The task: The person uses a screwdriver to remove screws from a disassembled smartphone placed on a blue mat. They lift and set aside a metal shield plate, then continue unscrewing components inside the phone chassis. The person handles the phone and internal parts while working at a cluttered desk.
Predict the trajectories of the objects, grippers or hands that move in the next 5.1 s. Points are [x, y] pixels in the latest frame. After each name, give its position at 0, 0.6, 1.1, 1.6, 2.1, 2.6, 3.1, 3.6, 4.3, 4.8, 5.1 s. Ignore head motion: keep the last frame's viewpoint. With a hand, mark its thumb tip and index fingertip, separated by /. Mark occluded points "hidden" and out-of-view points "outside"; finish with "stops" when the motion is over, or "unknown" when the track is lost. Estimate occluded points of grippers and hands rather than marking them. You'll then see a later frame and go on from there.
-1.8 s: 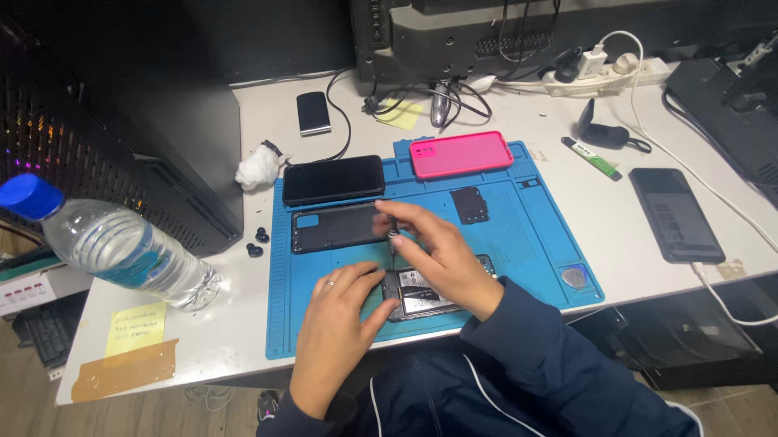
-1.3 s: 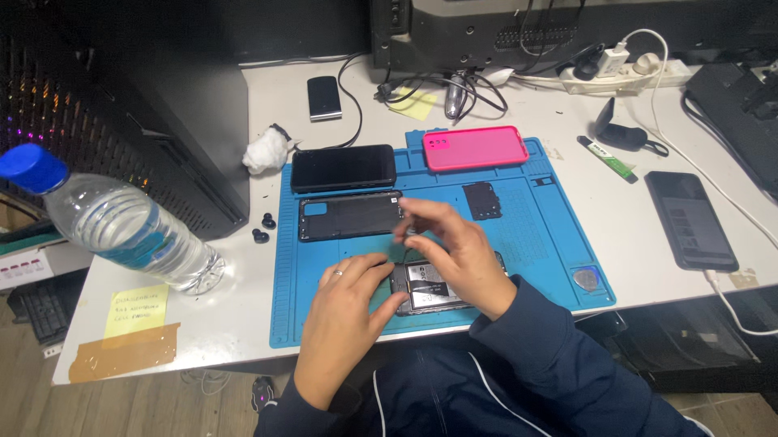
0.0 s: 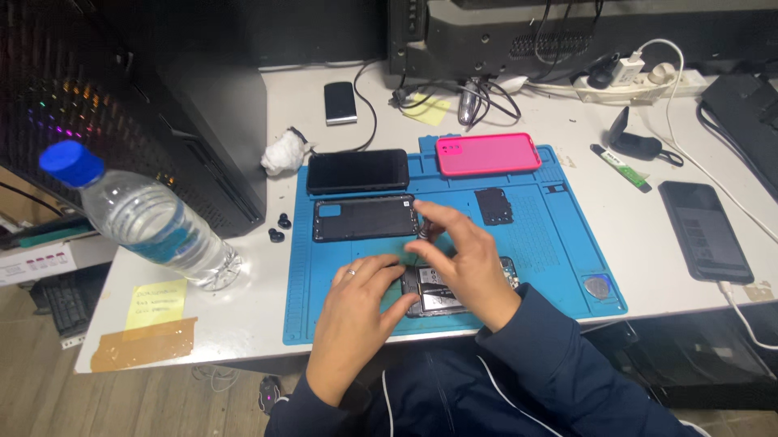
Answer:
gray precision screwdriver: [423, 235] [462, 226] [515, 239] [524, 236] [520, 239] [522, 239] [520, 239] [510, 239] [423, 240] [417, 243] [408, 247]
left hand: [417, 298]/[403, 272] [346, 267]/[349, 247] [346, 256]/[352, 251] [352, 257]/[354, 254] [400, 286]/[402, 282] [401, 287]/[401, 284] [403, 286]/[402, 283] [404, 299]/[397, 277] [418, 315]/[401, 261] [415, 317]/[397, 261] [415, 318]/[396, 265]
right hand: [409, 247]/[416, 206] [451, 235]/[469, 194] [505, 244]/[538, 205] [511, 244]/[542, 202] [511, 243]/[541, 202] [511, 244]/[542, 203] [509, 244]/[540, 203] [502, 246]/[533, 202] [412, 254]/[421, 205] [408, 253]/[417, 205] [417, 250]/[405, 210]

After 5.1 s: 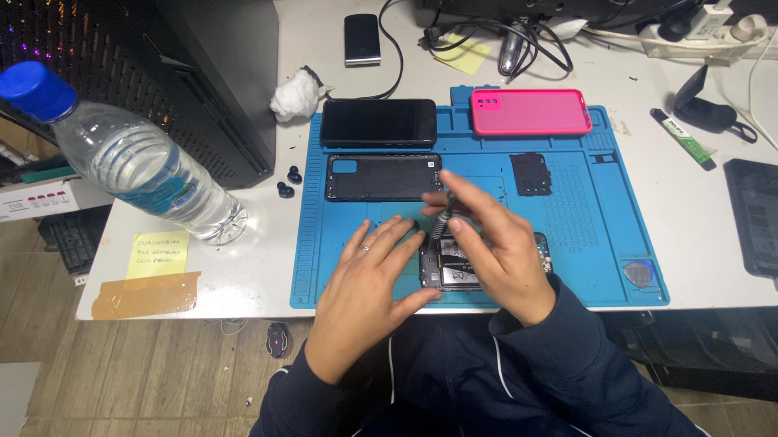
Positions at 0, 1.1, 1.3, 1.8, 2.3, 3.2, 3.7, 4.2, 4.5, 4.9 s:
gray precision screwdriver: [442, 218] [441, 219] [439, 220] [443, 219] [439, 226] [443, 222] [556, 227] [572, 231] stops
left hand: [439, 293]/[422, 235] [442, 293]/[426, 234] [441, 293]/[427, 235] [440, 295]/[425, 236] [440, 296]/[425, 233] [403, 270]/[388, 213] [361, 226]/[367, 219] [373, 227]/[379, 226] [444, 249]/[444, 249] [443, 250]/[438, 250]
right hand: [452, 223]/[443, 175] [445, 229]/[429, 189] [430, 233]/[424, 190] [445, 228]/[437, 185] [449, 231]/[435, 190] [447, 236]/[455, 185] [558, 228]/[592, 184] [567, 236]/[603, 190] stops

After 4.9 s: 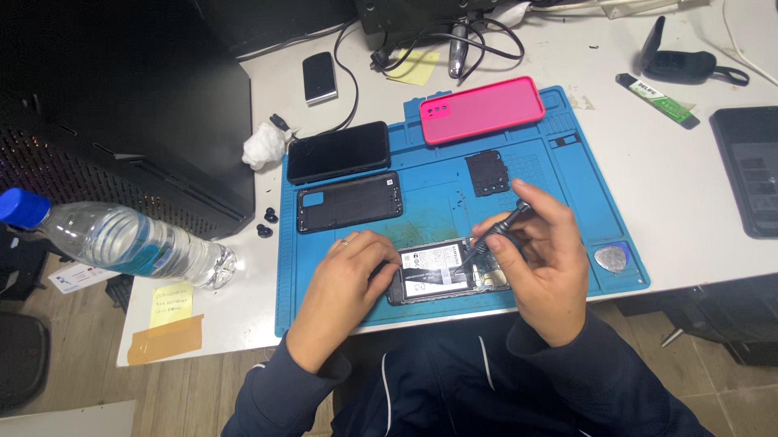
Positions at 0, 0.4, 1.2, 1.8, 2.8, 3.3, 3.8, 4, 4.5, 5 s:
gray precision screwdriver: [496, 231] [497, 230] [489, 227] [407, 226] [383, 238] [386, 236] [399, 230] [386, 240] [382, 243] [378, 247]
left hand: [396, 265]/[394, 265] [394, 267]/[398, 263] [383, 282]/[391, 267] [404, 309]/[378, 245] [403, 308]/[379, 247] [404, 309]/[379, 247] [404, 310]/[379, 247] [403, 310]/[379, 248] [403, 311]/[377, 250] [404, 316]/[353, 234]
right hand: [491, 238]/[516, 186] [492, 237]/[517, 188] [484, 236]/[507, 184] [402, 237]/[407, 186] [395, 242]/[374, 200] [388, 243]/[376, 202] [394, 240]/[396, 200] [396, 245]/[376, 211] [378, 257]/[369, 216] [385, 257]/[369, 217]

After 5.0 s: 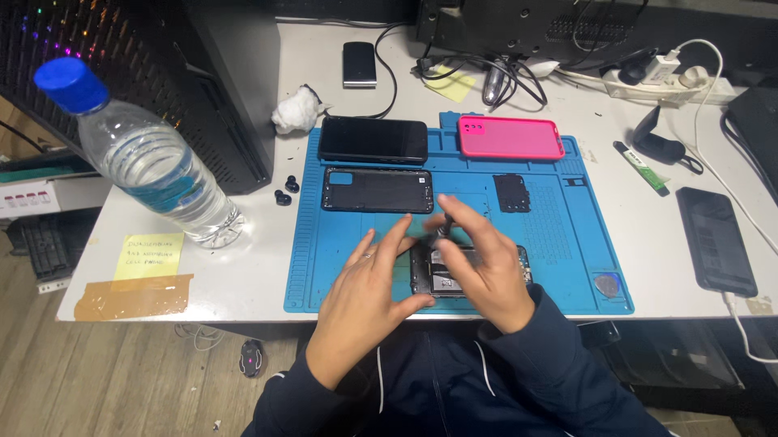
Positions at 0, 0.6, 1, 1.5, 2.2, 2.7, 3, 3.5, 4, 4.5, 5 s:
gray precision screwdriver: [441, 232] [439, 235] [440, 235] [449, 227] [447, 234] [445, 232] [508, 223] [580, 236] [587, 241] [584, 245] [583, 246]
left hand: [435, 306]/[409, 216] [435, 307]/[406, 209] [434, 308]/[407, 211] [435, 307]/[408, 210] [435, 307]/[410, 210] [435, 306]/[409, 208] [407, 281]/[383, 211] [368, 232]/[369, 233] [373, 229]/[374, 228] [421, 274]/[425, 272] [424, 274]/[425, 273]
right hand: [443, 243]/[443, 201] [443, 242]/[440, 208] [433, 246]/[439, 207] [437, 238]/[452, 197] [434, 246]/[452, 206] [435, 248]/[452, 209] [493, 231]/[530, 193] [577, 235]/[619, 207] [583, 239]/[623, 211] stops

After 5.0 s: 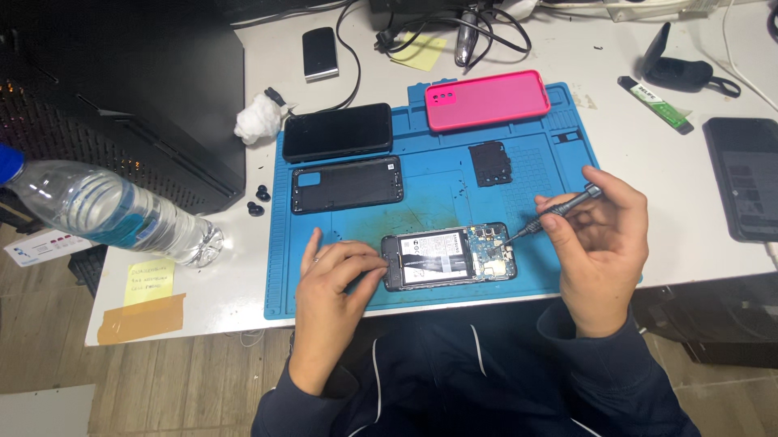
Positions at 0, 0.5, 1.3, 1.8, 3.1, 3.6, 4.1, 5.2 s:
gray precision screwdriver: [547, 218] [548, 219] [544, 217] [542, 219] [396, 225] [394, 225] [393, 224] [385, 227]
left hand: [384, 270]/[386, 269] [383, 270]/[384, 269] [378, 276]/[383, 271] [376, 276]/[382, 272] [398, 292]/[376, 261] stops
right hand: [547, 212]/[586, 174] [547, 213]/[587, 175] [542, 211]/[582, 173] [541, 213]/[580, 175] [387, 237]/[392, 193] [387, 236]/[389, 192] [384, 238]/[388, 193] [378, 245]/[377, 199]

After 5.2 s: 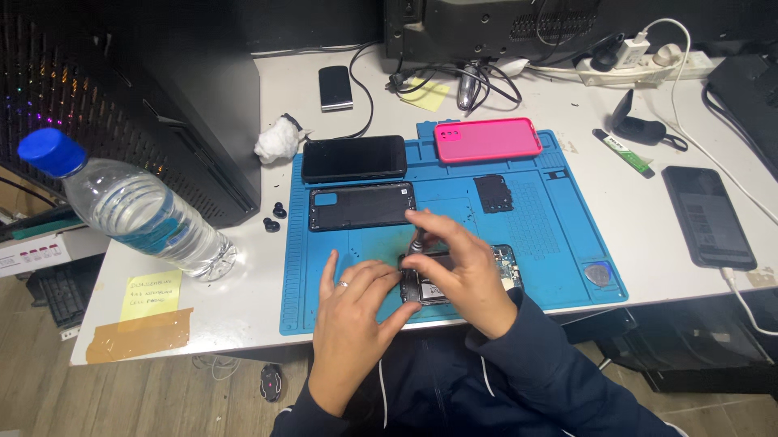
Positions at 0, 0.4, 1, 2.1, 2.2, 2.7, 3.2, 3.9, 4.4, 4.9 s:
gray precision screwdriver: [416, 244] [396, 278] [411, 265] [416, 259] [412, 259] [418, 260] [415, 264] [420, 255] [420, 254] [487, 235]
left hand: [419, 303]/[401, 276] [410, 298]/[396, 277] [419, 303]/[404, 277] [422, 302]/[403, 278] [420, 304]/[404, 276] [419, 304]/[404, 279] [422, 304]/[405, 278] [423, 304]/[402, 277] [423, 306]/[401, 278] [331, 285]/[334, 263]
right hand: [407, 261]/[410, 217] [386, 291]/[380, 257] [411, 266]/[402, 235] [421, 263]/[412, 228] [407, 267]/[406, 232] [413, 269]/[414, 234] [425, 267]/[413, 232] [412, 265]/[413, 221] [422, 271]/[417, 223] [470, 249]/[512, 196]

